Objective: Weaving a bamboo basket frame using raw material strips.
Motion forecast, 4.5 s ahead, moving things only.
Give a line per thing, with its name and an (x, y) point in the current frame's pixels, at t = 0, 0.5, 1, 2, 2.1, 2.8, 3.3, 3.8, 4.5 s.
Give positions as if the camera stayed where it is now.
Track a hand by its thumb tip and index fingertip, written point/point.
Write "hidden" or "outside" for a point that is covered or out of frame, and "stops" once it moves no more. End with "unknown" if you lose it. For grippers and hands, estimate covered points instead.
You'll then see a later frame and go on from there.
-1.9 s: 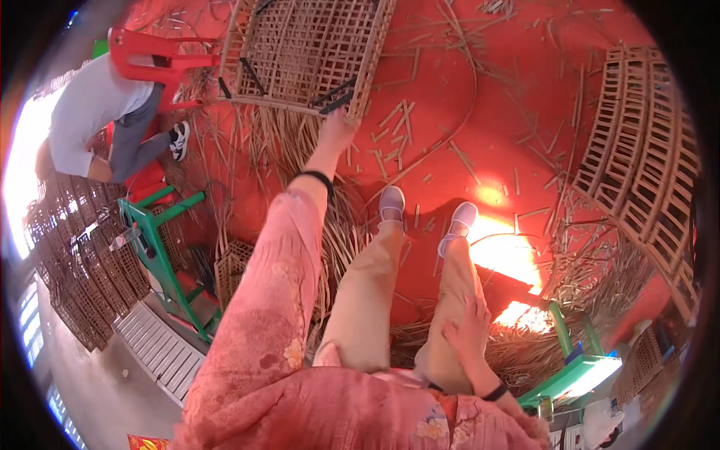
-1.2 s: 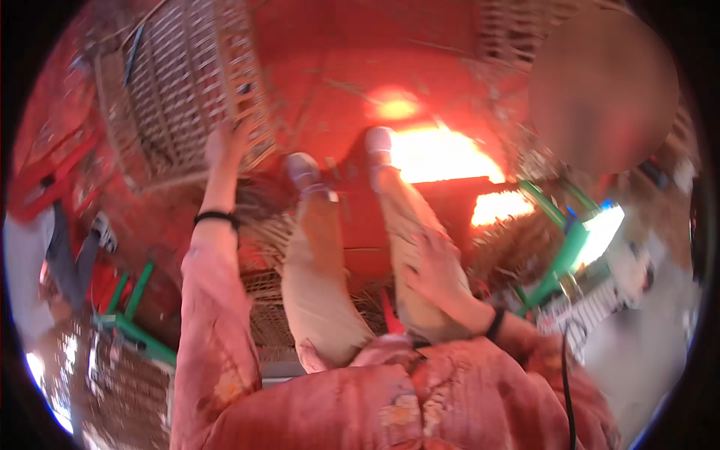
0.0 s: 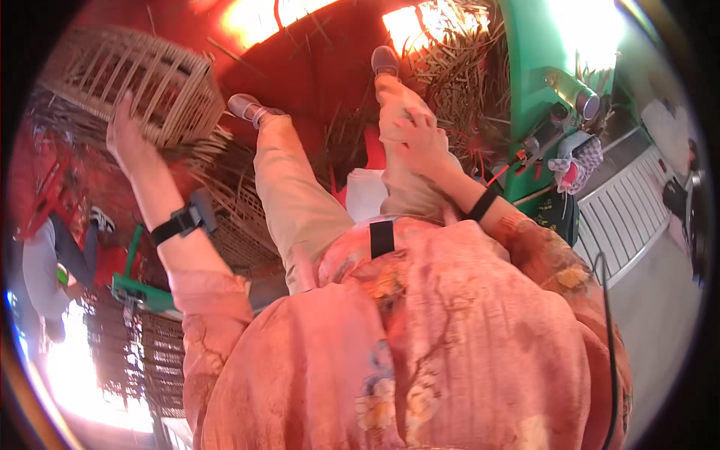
woven rectangular basket frame with black metal brackets: (135, 88) (310, 103) (306, 125) (375, 196) (365, 184) (349, 125) (323, 180) (300, 141) (336, 138)
left hand: (137, 92)/(135, 90) (313, 110)/(298, 98) (327, 146)/(321, 139) (399, 179)/(394, 160) (402, 163)/(402, 157) (332, 149)/(330, 132) (298, 158)/(288, 151) (307, 130)/(287, 111) (413, 114)/(412, 105)
right hand: (401, 148)/(400, 122) (419, 134)/(429, 104) (410, 117)/(428, 91) (374, 241)/(367, 240) (362, 221)/(355, 220) (373, 191)/(368, 188) (389, 200)/(382, 188) (433, 99)/(421, 77) (476, 93)/(483, 79)

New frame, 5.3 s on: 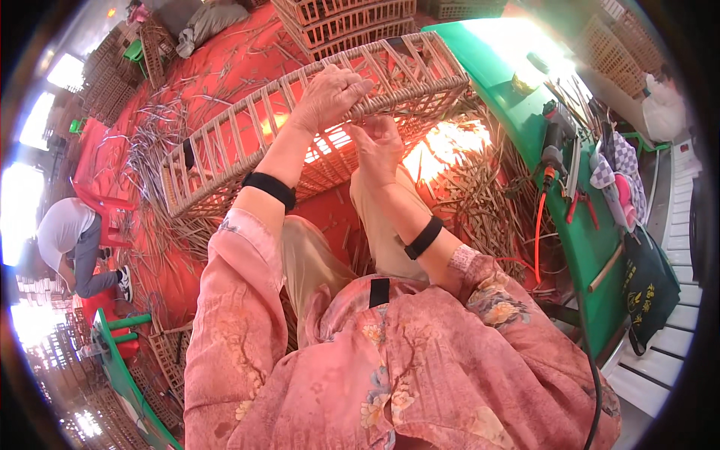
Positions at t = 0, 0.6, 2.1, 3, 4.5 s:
woven rectangular basket frame with black metal brackets: (309, 124) (316, 127) (305, 124) (307, 136) (300, 138)
left hand: (368, 84)/(358, 93) (374, 89)/(357, 99) (280, 97)/(277, 97) (279, 110)/(277, 107) (342, 160)/(336, 158)
right hand: (350, 126)/(363, 122) (346, 125)/(362, 128) (344, 124)/(358, 107) (338, 127)/(338, 121) (339, 151)/(326, 128)

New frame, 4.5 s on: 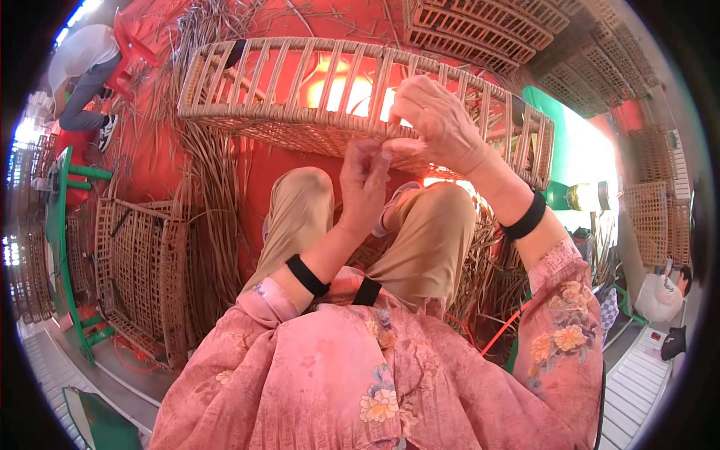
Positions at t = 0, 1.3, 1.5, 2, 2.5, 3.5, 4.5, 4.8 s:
woven rectangular basket frame with black metal brackets: (366, 107) (359, 104) (358, 103) (363, 98) (354, 104) (376, 105) (369, 91) (363, 99)
left hand: (389, 154)/(384, 148) (400, 141)/(393, 142) (402, 144)/(395, 144) (405, 151)/(398, 149) (401, 156)/(397, 151) (298, 243)/(297, 230) (250, 279)/(247, 276) (257, 308)/(257, 305)
right hand: (396, 147)/(401, 118) (399, 129)/(413, 112) (398, 131)/(416, 116) (399, 127)/(416, 123) (402, 114)/(409, 98) (420, 52)/(416, 40) (445, 29)/(445, 23) (443, 31)/(444, 30)

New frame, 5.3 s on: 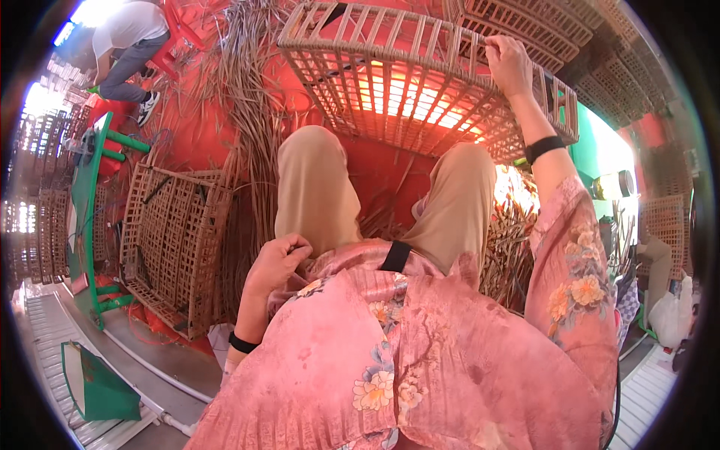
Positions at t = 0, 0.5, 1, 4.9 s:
woven rectangular basket frame with black metal brackets: (422, 79) (421, 78) (421, 78) (421, 98)
left hand: (307, 250)/(308, 252) (329, 232)/(328, 236) (290, 266)/(296, 258) (396, 48)/(388, 27)

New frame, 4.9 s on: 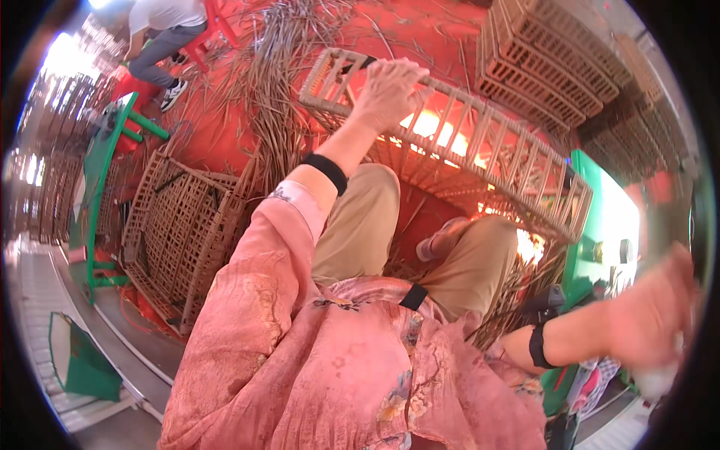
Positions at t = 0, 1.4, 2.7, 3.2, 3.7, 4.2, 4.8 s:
woven rectangular basket frame with black metal brackets: (444, 146) (437, 144) (411, 129) (410, 131) (404, 131) (397, 137) (411, 156)
left hand: (428, 92)/(424, 68) (360, 115)/(354, 112) (340, 131)/(333, 128) (342, 134)/(334, 139) (342, 142)/(336, 145) (344, 144)/(339, 145) (338, 183)/(332, 181)

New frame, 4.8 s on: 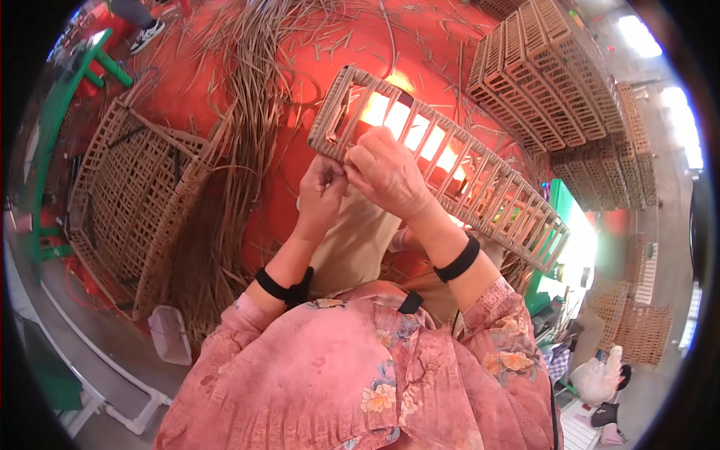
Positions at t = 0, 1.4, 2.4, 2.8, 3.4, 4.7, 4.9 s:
woven rectangular basket frame with black metal brackets: (439, 169) (404, 162) (418, 164) (418, 163) (411, 165) (416, 141) (417, 140)
left hand: (345, 175)/(340, 172) (313, 184)/(321, 175) (252, 99)/(262, 105) (484, 115)/(483, 99) (480, 135)/(492, 129) (229, 224)/(229, 227) (230, 204)/(227, 207)
right hand: (353, 171)/(357, 162) (335, 186)/(335, 173) (330, 182)/(332, 173) (329, 182)/(332, 171) (339, 178)/(341, 164) (491, 148)/(494, 146) (489, 149)/(494, 151)

